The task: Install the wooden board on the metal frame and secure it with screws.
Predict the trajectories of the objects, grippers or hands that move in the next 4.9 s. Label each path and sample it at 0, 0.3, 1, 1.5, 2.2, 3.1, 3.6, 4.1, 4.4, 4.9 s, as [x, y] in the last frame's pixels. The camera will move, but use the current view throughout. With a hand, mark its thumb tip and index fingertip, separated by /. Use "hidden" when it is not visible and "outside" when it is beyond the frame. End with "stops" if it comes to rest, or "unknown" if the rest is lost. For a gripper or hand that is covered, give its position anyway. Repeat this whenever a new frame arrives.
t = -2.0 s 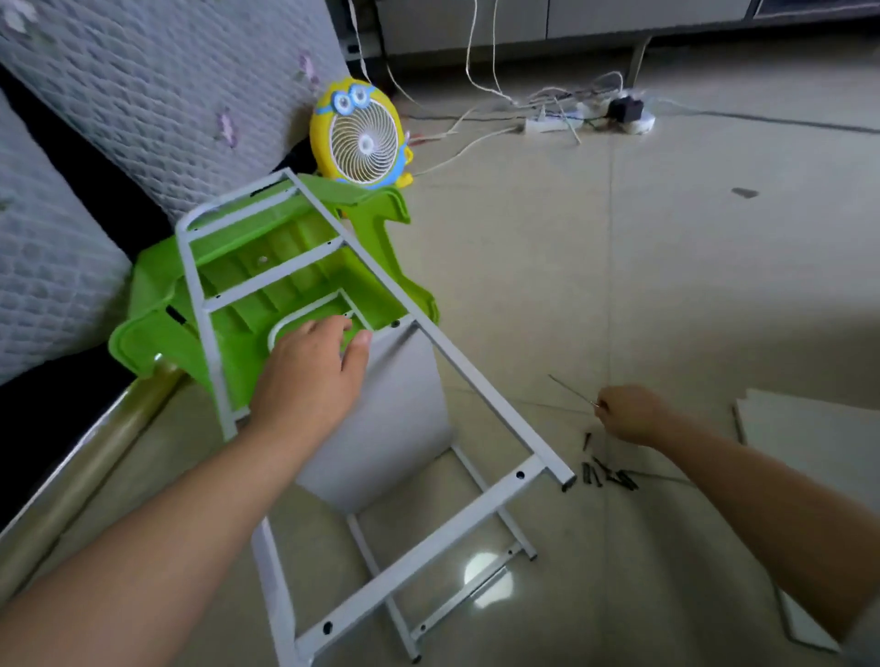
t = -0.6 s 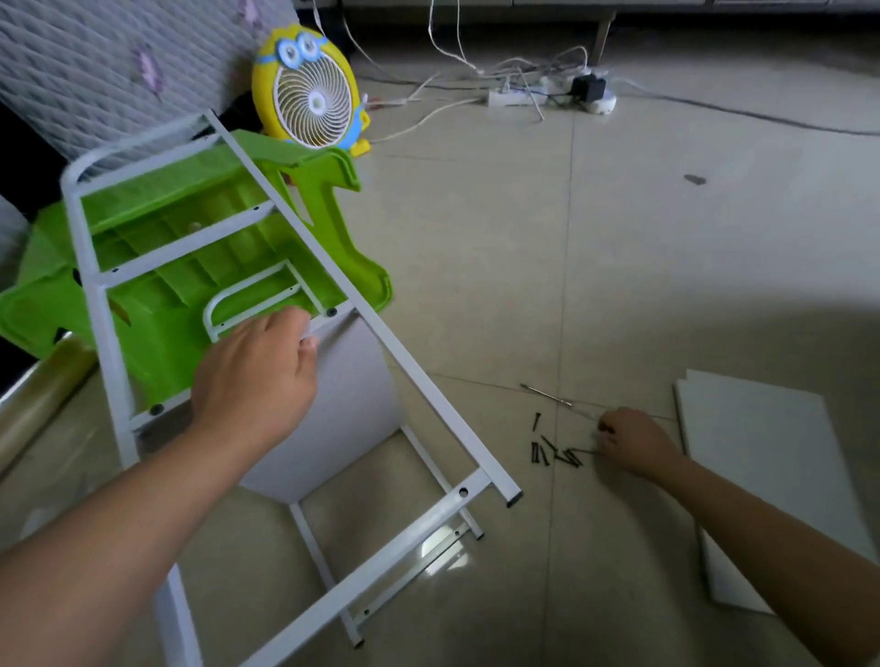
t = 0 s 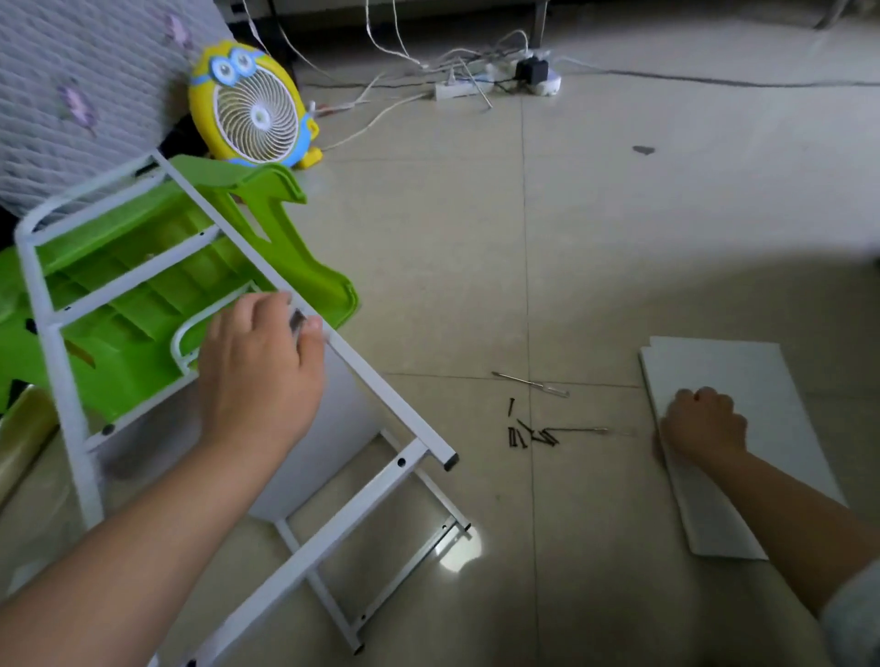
white metal rack frame: [241, 413] [287, 437] [287, 437] [287, 437] [287, 437] [208, 491] [197, 531] [215, 476] [219, 472] [207, 473]
white wooden board: [743, 447] [756, 438] [785, 418] [768, 400] [665, 256] [239, 392] [55, 502] [90, 470] [58, 477] [171, 405]
left hand: [315, 315]/[283, 302] [624, 320]/[613, 303] [666, 484]/[647, 476] [644, 432]/[637, 405] [385, 283]/[303, 262] [121, 541]/[148, 509] [81, 612]/[133, 573] [120, 404]/[139, 351] [110, 373]/[119, 348] [115, 355]/[133, 357]
right hand: [671, 417]/[682, 404] [706, 425]/[781, 411] [756, 437]/[769, 451] [745, 400]/[744, 413] [617, 187]/[627, 211] [391, 247]/[389, 248] [324, 348]/[331, 351] [318, 369]/[325, 365] [334, 377]/[356, 377] [393, 368]/[402, 363]

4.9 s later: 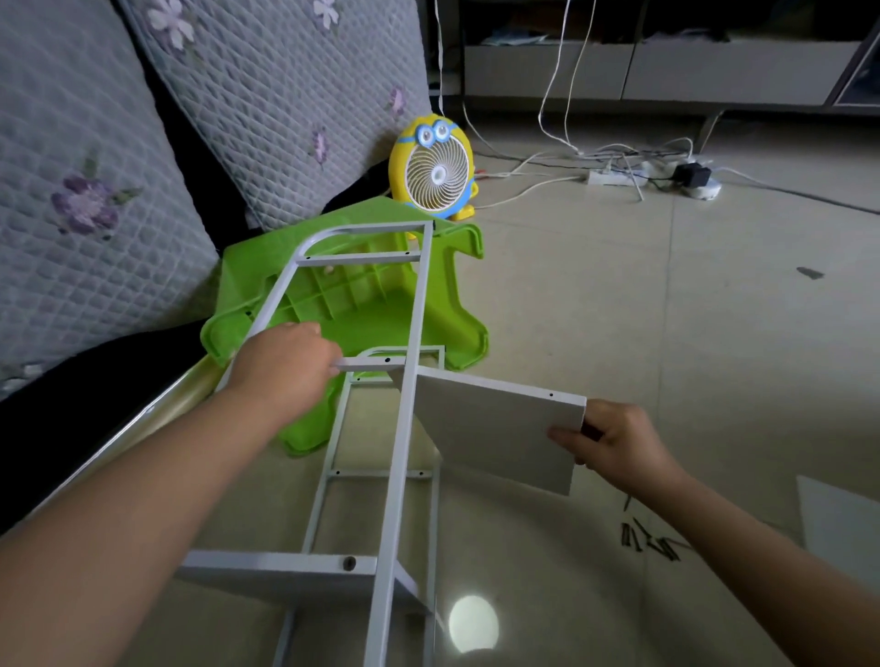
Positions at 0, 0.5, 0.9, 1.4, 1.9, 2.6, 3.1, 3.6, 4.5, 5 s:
white metal rack frame: [330, 468] [319, 461] [321, 467] [320, 461] [310, 468] [331, 469] [351, 466] [364, 466] [370, 467] [358, 468]
white wooden board: [492, 426] [471, 435] [480, 440] [488, 424] [479, 435] [396, 426] [358, 430] [348, 431] [349, 429] [342, 428]
left hand: [340, 353]/[343, 356] [366, 389]/[366, 361] [377, 375]/[384, 379] [394, 370]/[396, 368] [374, 368]/[381, 373] [346, 373]/[341, 369] [333, 371]/[321, 371] [341, 364]/[338, 361] [341, 374]/[321, 377] [338, 373]/[323, 379]
right hand: [552, 430]/[558, 428] [529, 429]/[546, 434] [531, 429]/[547, 430] [516, 398]/[563, 399] [513, 407]/[562, 405] [442, 388]/[469, 387] [419, 388]/[415, 355] [411, 376]/[394, 329] [420, 373]/[407, 326] [412, 371]/[397, 323]

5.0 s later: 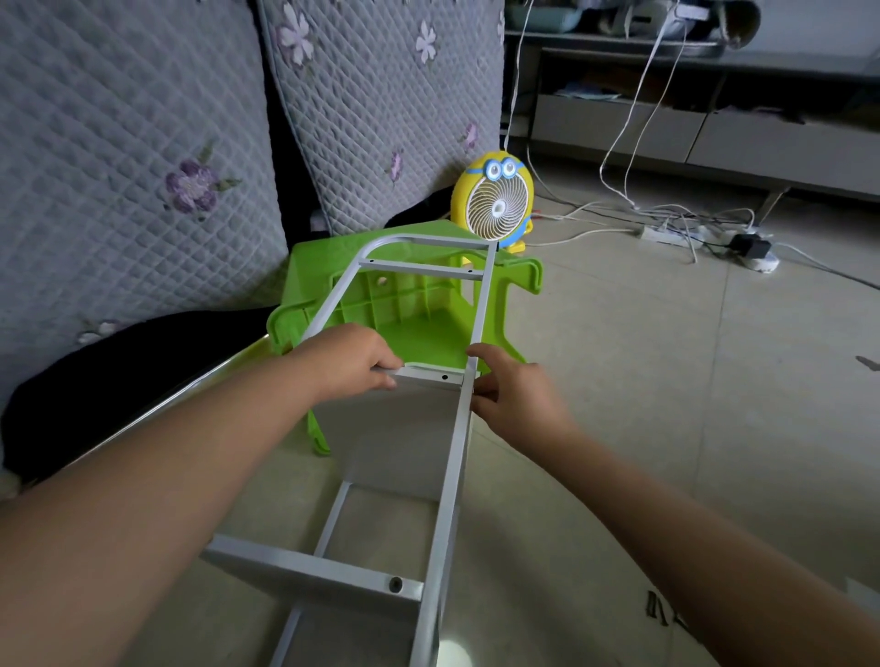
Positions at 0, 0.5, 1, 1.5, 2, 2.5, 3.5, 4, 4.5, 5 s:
white metal rack frame: [382, 479] [381, 478] [391, 477] [395, 479] [371, 476] [374, 475] [369, 476] [376, 474] [383, 470] [378, 460]
white wooden board: [392, 433] [394, 434] [403, 435] [403, 434] [394, 430] [392, 429] [391, 429] [396, 430] [395, 434] [371, 428]
left hand: [395, 379]/[381, 382] [396, 378]/[371, 379] [402, 369]/[390, 370] [376, 354]/[388, 360] [372, 370]/[376, 366] [390, 384]/[371, 373] [387, 385]/[370, 373] [390, 382]/[376, 374] [401, 383]/[405, 352] [276, 435]/[286, 431]
right hand: [469, 389]/[461, 341] [471, 390]/[467, 344] [483, 393]/[465, 364] [480, 393]/[467, 375] [458, 448]/[463, 437] [462, 496]/[466, 491] [462, 479]/[467, 477] [463, 480]/[466, 484] [505, 352]/[496, 348] [332, 365]/[317, 319]

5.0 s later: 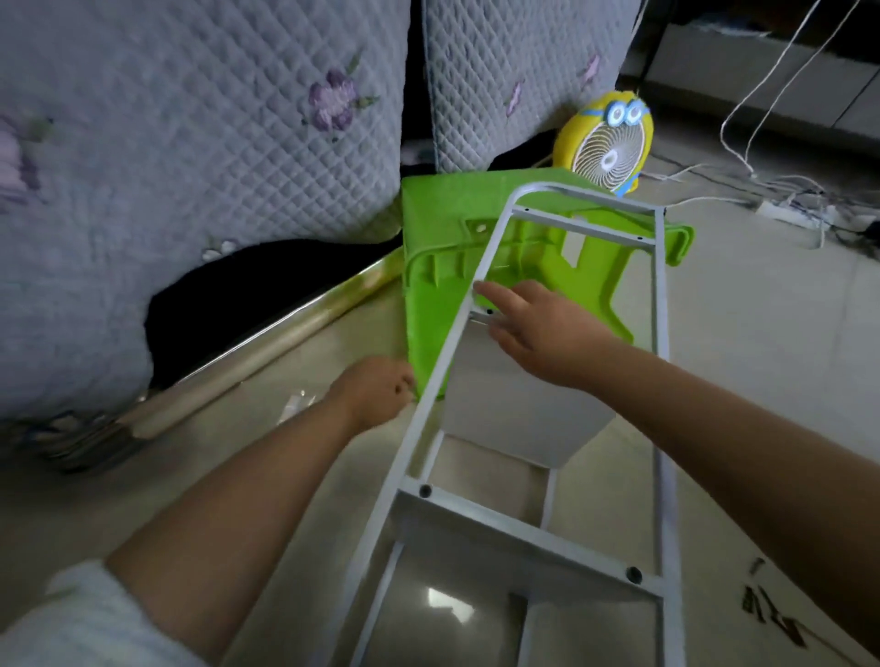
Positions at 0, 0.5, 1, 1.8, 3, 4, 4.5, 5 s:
white metal rack frame: [529, 426] [545, 429] [547, 431] [535, 425] [512, 432] [529, 436] [541, 440] [535, 440]
white wooden board: [523, 392] [521, 387] [521, 389] [526, 377] [549, 383] [557, 398] [552, 399] [550, 402]
left hand: [404, 381]/[408, 378] [453, 390]/[444, 387] [454, 386]/[451, 383] [434, 312]/[442, 307] [635, 349]/[643, 292] [618, 363]/[620, 336] [617, 355]/[596, 353] [620, 349]/[600, 346]
right hand: [488, 321]/[472, 268] [483, 321]/[467, 269] [490, 320]/[469, 264] [555, 347]/[557, 336] [782, 584]/[784, 596] [700, 404]/[681, 393] [660, 360]/[639, 349] [653, 370]/[644, 357]

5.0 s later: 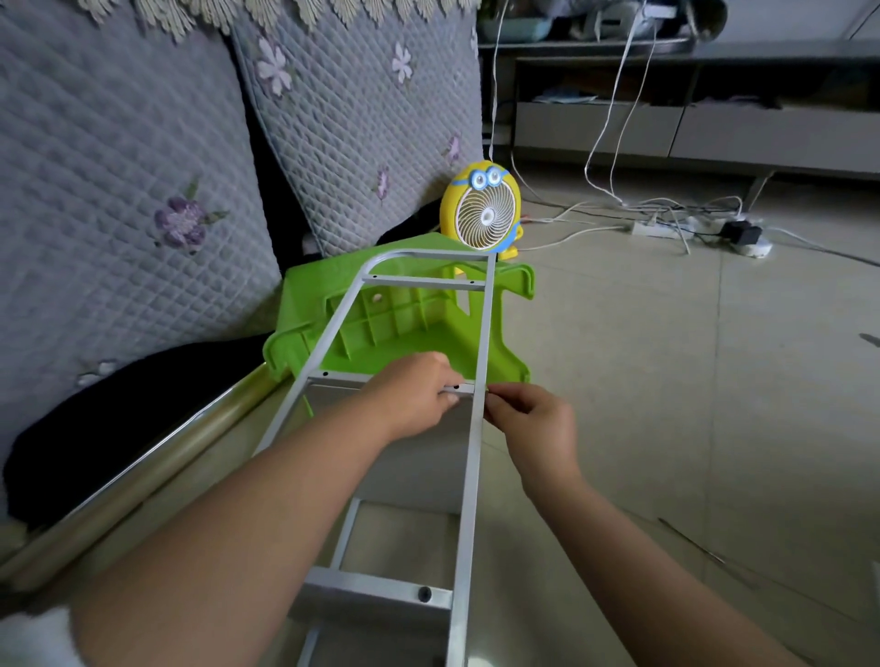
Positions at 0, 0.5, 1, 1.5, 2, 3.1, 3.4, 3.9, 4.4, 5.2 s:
black screw: hidden [485, 379] [462, 368] [448, 379] [486, 373] [488, 379] [455, 370] [460, 378] stops
left hand: [456, 387]/[446, 387] [412, 386]/[406, 388] [412, 389]/[400, 387] [397, 388]/[404, 395] [395, 388]/[402, 394] [420, 387]/[412, 381] [422, 384]/[422, 369] [425, 382]/[422, 375] [428, 375]/[428, 365] [426, 380]/[415, 384]
right hand: [489, 399]/[481, 389] [481, 363]/[471, 354] [468, 353]/[455, 346] [458, 373]/[446, 373] [505, 377]/[492, 382] [499, 368]/[493, 373] [462, 356]/[452, 356] [465, 358]/[457, 366] [460, 367]/[448, 374] [459, 375]/[459, 374]

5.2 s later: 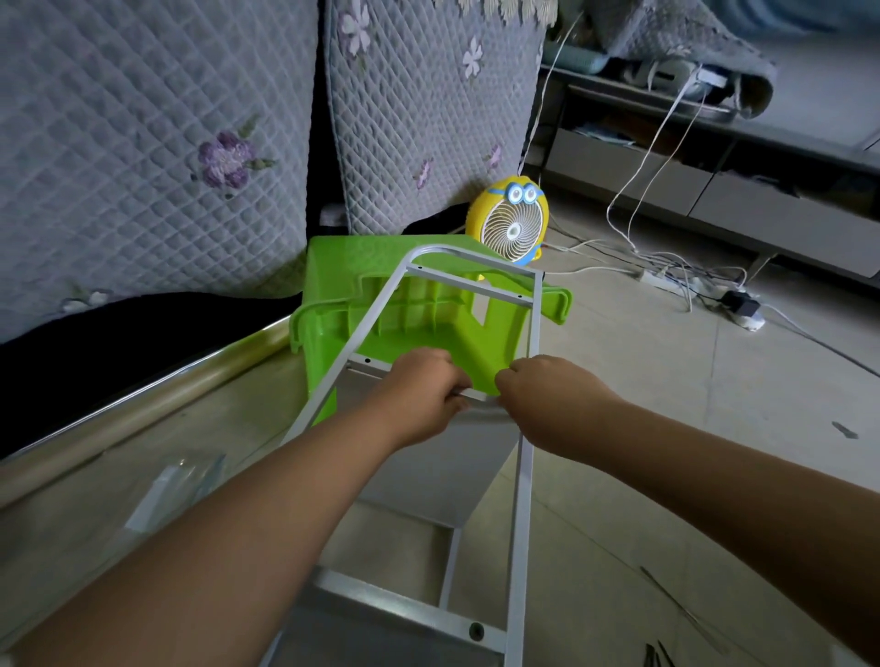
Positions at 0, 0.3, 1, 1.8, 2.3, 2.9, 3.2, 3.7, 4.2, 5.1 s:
white metal rack frame: [424, 499] [427, 499] [423, 499] [427, 497] [427, 498] [427, 499] [424, 501] [415, 489] [407, 484] [412, 489]
clear-handled screwdriver: [683, 608] [683, 608] [683, 608] [683, 608] [683, 608] [683, 608] [683, 608] [683, 608] [684, 609] [625, 428]
left hand: [468, 387]/[452, 389] [466, 385]/[451, 391] [470, 388]/[457, 387] [474, 386]/[458, 388] [470, 383]/[454, 388] [471, 384]/[456, 387] [468, 384]/[452, 388] [507, 388]/[490, 362] [535, 415]/[525, 368] [543, 402]/[560, 366]
right hand: [509, 390]/[504, 388] [507, 392]/[495, 386] [483, 380]/[515, 389] [504, 385]/[494, 381] [512, 386]/[506, 386] [506, 385]/[487, 377] [494, 386]/[505, 388] [651, 451]/[637, 443] [702, 624]/[704, 623] [646, 438]/[639, 435]

